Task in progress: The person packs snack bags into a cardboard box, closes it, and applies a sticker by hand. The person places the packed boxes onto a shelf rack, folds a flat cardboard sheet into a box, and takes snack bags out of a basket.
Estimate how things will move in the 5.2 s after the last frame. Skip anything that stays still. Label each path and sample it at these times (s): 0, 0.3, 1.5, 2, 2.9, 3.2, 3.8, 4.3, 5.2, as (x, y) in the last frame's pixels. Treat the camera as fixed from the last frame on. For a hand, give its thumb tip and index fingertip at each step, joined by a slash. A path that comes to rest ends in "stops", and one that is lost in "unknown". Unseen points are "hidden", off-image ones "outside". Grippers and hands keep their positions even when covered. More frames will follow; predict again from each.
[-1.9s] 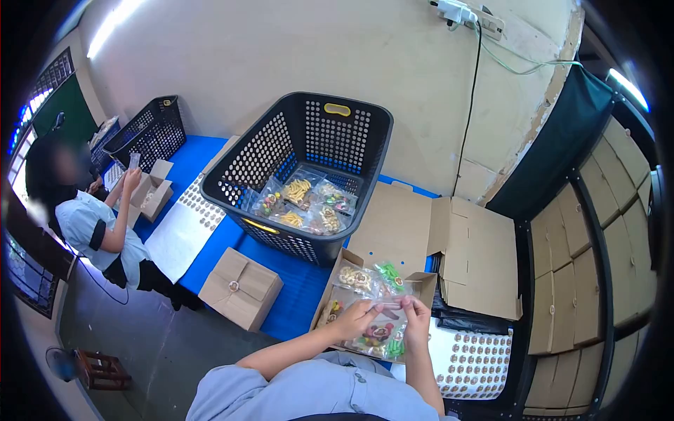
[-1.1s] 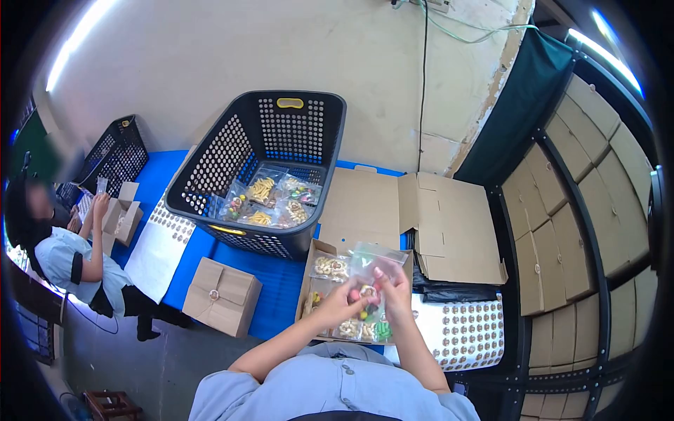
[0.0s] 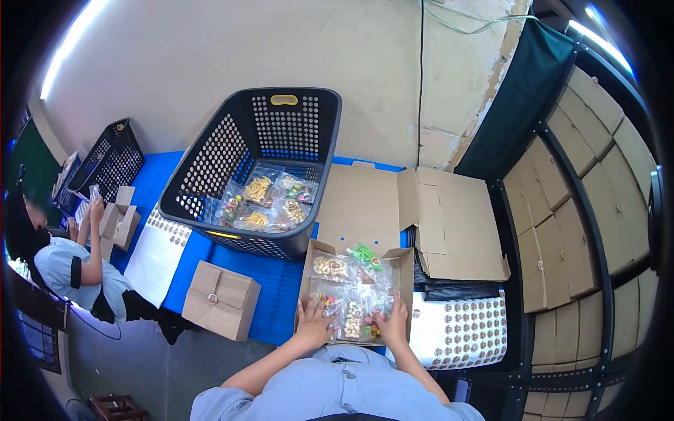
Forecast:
left hand: (336, 328)/(336, 313) (341, 326)/(344, 307) (342, 331)/(345, 309) (340, 328)/(345, 315) (330, 332)/(332, 311) (357, 315)/(362, 302) (368, 338)/(373, 330) (354, 330)/(368, 326) (351, 325)/(364, 320)
right hand: (378, 312)/(396, 293) (350, 323)/(350, 305) (359, 331)/(357, 314) (356, 330)/(355, 316) (347, 326)/(352, 327) (363, 322)/(363, 321) (382, 322)/(395, 303) (378, 327)/(384, 313) (378, 316)/(402, 287)

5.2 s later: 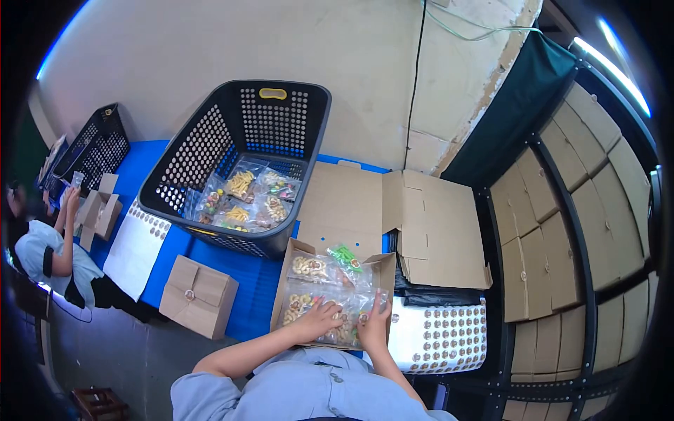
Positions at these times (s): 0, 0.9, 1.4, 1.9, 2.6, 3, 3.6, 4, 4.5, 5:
black perforated plastic basket: (240, 167) (240, 167) (240, 167) (240, 167) (227, 171) (229, 175) (228, 172) (239, 169) (246, 170) (246, 170)
clear bag of pale puffed snacks: (274, 208) (274, 208) (274, 208) (274, 208) (274, 208) (274, 208) (263, 198) (215, 111) (340, 205) (308, 274)
clear bag of green candies: (343, 259) (342, 257) (346, 274) stops
left hand: (328, 328)/(342, 324) (322, 282)/(327, 264) (318, 279)/(321, 264) (186, 192)/(173, 172) (170, 230)/(160, 207) (166, 246)/(161, 221) (165, 239)/(160, 218) (175, 204)/(176, 192) (181, 198)/(183, 185) (295, 294)/(289, 275)
right hand: (356, 320)/(381, 292) (350, 275)/(353, 260) (368, 297)/(359, 284) (310, 244)/(303, 216) (227, 211)/(228, 205) (275, 218)/(283, 203) (264, 204)/(274, 195) (230, 122)/(237, 118) (359, 239)/(363, 238) (328, 298)/(332, 297)

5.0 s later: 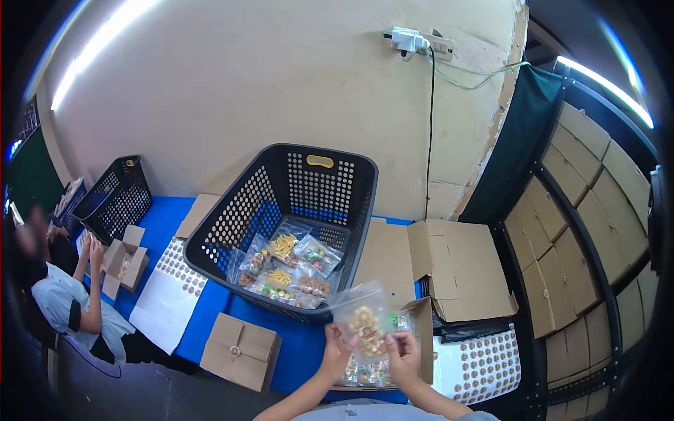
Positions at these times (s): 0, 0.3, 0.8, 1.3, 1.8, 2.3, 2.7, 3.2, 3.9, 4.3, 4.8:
clear bag of pale puffed snacks: (363, 323) (359, 347) (373, 350) (378, 354) (387, 363) (382, 367) (378, 352) (389, 350) (403, 339) (385, 355) (388, 355)
left hand: (355, 342)/(346, 326) (360, 349)/(360, 342) (370, 358)/(371, 350) (379, 362)/(376, 348) (386, 374)/(382, 354) (373, 346)/(374, 348) (374, 339)/(376, 337) (400, 357)/(394, 323) (384, 345)/(389, 326) (386, 347)/(390, 336) (384, 350)/(393, 344)
right hand: (388, 340)/(390, 339) (376, 351)/(380, 340) (379, 353)/(372, 347) (383, 352)/(377, 345) (399, 346)/(392, 342) (397, 352)/(386, 353) (391, 341)/(390, 337) (397, 340)/(396, 329) (420, 331)/(416, 326) (394, 337)/(407, 324) (410, 334)/(401, 334)

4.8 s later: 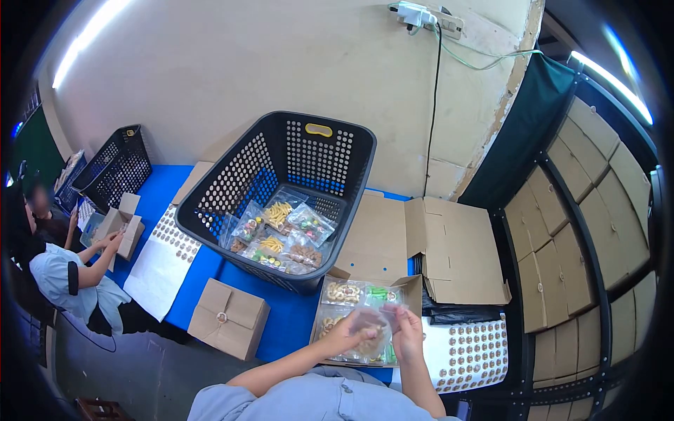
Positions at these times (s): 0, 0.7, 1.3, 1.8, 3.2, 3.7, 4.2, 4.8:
clear bag of pale puffed snacks: (372, 330) (374, 332) (355, 336) (342, 342) (364, 340) (374, 326) (369, 331) (372, 321)
left hand: (368, 325)/(378, 320) (374, 345)/(373, 319) (322, 320)/(325, 306) (336, 333)/(345, 322) (352, 313)/(363, 315) (349, 306)/(359, 299) (371, 320)/(377, 317) (369, 339)/(367, 311)
right hand: (396, 311)/(386, 310) (392, 312)/(389, 308) (366, 318)/(353, 313) (342, 329)/(345, 317) (385, 311)/(380, 308) (395, 311)/(389, 309) (379, 315)/(397, 301) (388, 315)/(382, 307)

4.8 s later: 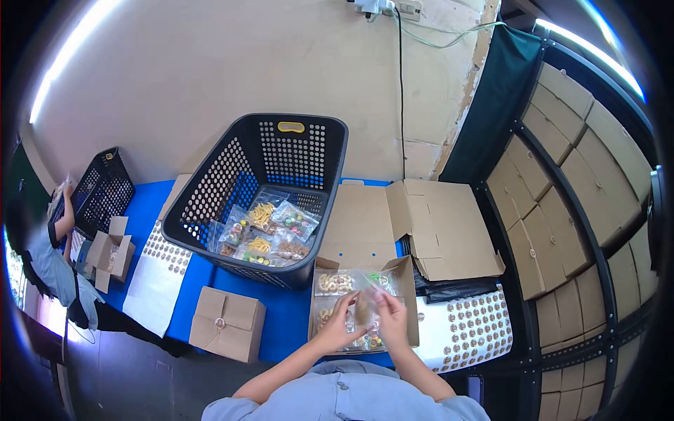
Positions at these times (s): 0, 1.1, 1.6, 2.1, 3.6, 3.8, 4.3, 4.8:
clear bag of pale puffed snacks: (364, 305) (362, 322) (355, 321) (360, 319) (366, 305) (407, 282) (402, 322) (393, 324)
left hand: (364, 323)/(358, 296) (367, 334)/(364, 305) (344, 295)/(351, 292) (360, 306)/(367, 301) (361, 312)/(362, 302) (355, 308)/(358, 301) (358, 348)/(364, 330) (358, 346)/(365, 326)
right hand: (379, 296)/(372, 289) (372, 299)/(375, 286) (372, 304)/(362, 301) (364, 300)/(371, 287) (372, 302)/(370, 299) (416, 285)/(414, 281) (405, 316)/(413, 305) (397, 322)/(405, 308)

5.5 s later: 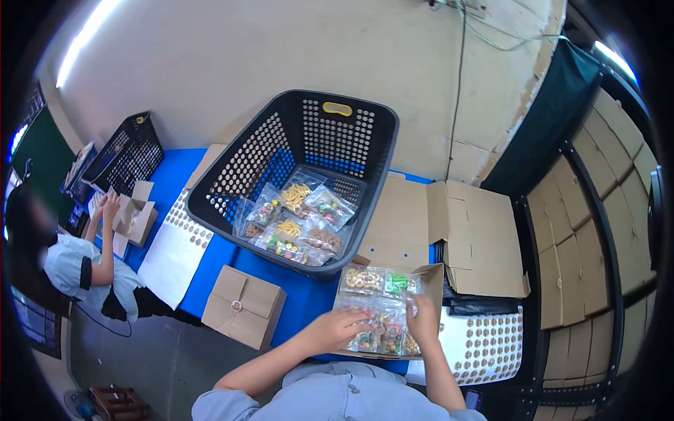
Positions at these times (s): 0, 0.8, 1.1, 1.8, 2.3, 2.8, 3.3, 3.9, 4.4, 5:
clear bag of pale puffed snacks: (412, 335) (400, 327) (400, 327) (400, 327) (400, 327) hidden hidden hidden hidden hidden
clear bag of yellow, green and brown candies: (266, 207) (266, 207) (269, 213) (288, 185) (318, 144) (374, 314) (369, 327) (371, 326) (380, 336) (364, 333)
left hand: (356, 332)/(368, 324) (239, 202)/(240, 187) (236, 203)/(241, 190) (233, 199)/(239, 189) (234, 194)/(239, 190) (347, 314)/(360, 299) (363, 342)/(366, 323) (364, 334)/(365, 318) (374, 358)/(374, 323) (350, 312)/(355, 307)
right hand: (409, 305)/(410, 295) (269, 197)/(259, 192) (280, 232)/(261, 216) (280, 179)/(278, 177) (317, 158)/(324, 139) (378, 343)/(377, 341) (370, 339)/(370, 328) (367, 334)/(370, 319) (387, 315)/(388, 306) (387, 317)/(368, 312)

